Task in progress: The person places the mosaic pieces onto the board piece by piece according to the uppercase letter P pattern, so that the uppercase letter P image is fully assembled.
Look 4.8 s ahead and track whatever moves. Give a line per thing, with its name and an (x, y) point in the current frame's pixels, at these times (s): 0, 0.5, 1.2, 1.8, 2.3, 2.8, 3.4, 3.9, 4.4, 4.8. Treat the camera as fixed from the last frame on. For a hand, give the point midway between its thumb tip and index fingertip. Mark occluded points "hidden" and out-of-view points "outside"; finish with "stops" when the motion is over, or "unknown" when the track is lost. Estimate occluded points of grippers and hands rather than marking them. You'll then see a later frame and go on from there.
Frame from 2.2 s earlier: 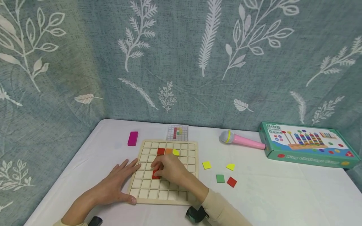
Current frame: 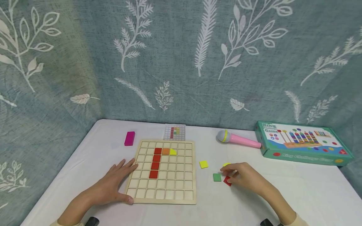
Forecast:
red square tile: (228, 181) (231, 184) (213, 180) (179, 183) (160, 182) (152, 184) stops
right hand: (215, 174) (220, 179) (205, 172) (172, 176) (153, 176) (144, 177) (146, 179) (166, 176) (196, 169) (206, 174)

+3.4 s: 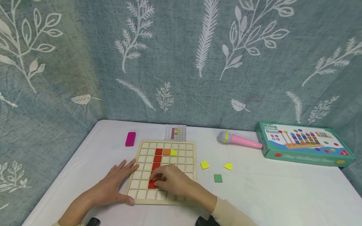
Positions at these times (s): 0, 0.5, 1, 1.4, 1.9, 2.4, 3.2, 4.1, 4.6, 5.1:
green square tile: (218, 178) (218, 178) (218, 178) (218, 178) (217, 177) (206, 171) (170, 167) (165, 168) stops
right hand: (147, 180) (167, 177) (196, 170) (207, 174) (205, 175) (196, 168) (160, 160) (154, 162) (158, 161) (177, 162)

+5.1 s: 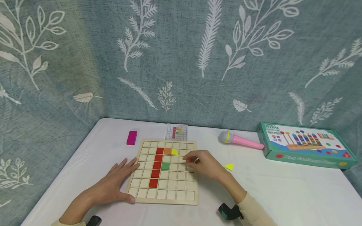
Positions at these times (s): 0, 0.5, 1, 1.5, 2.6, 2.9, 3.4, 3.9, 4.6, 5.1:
yellow quarter-circle tile: (230, 167) (230, 167) (230, 168) (230, 168) (193, 161) (183, 165) (175, 167) stops
right hand: (178, 161) (208, 163) (219, 167) (217, 165) (182, 159) (174, 160) (166, 161) (164, 161) (176, 158) (198, 159)

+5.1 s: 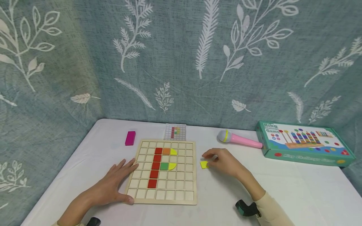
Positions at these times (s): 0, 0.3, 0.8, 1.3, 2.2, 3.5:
yellow square tile: (204, 164) (204, 164) (205, 164) (199, 162) (179, 156) (172, 159)
right hand: (197, 159) (197, 161) (196, 161) (191, 155) (171, 151) (167, 155)

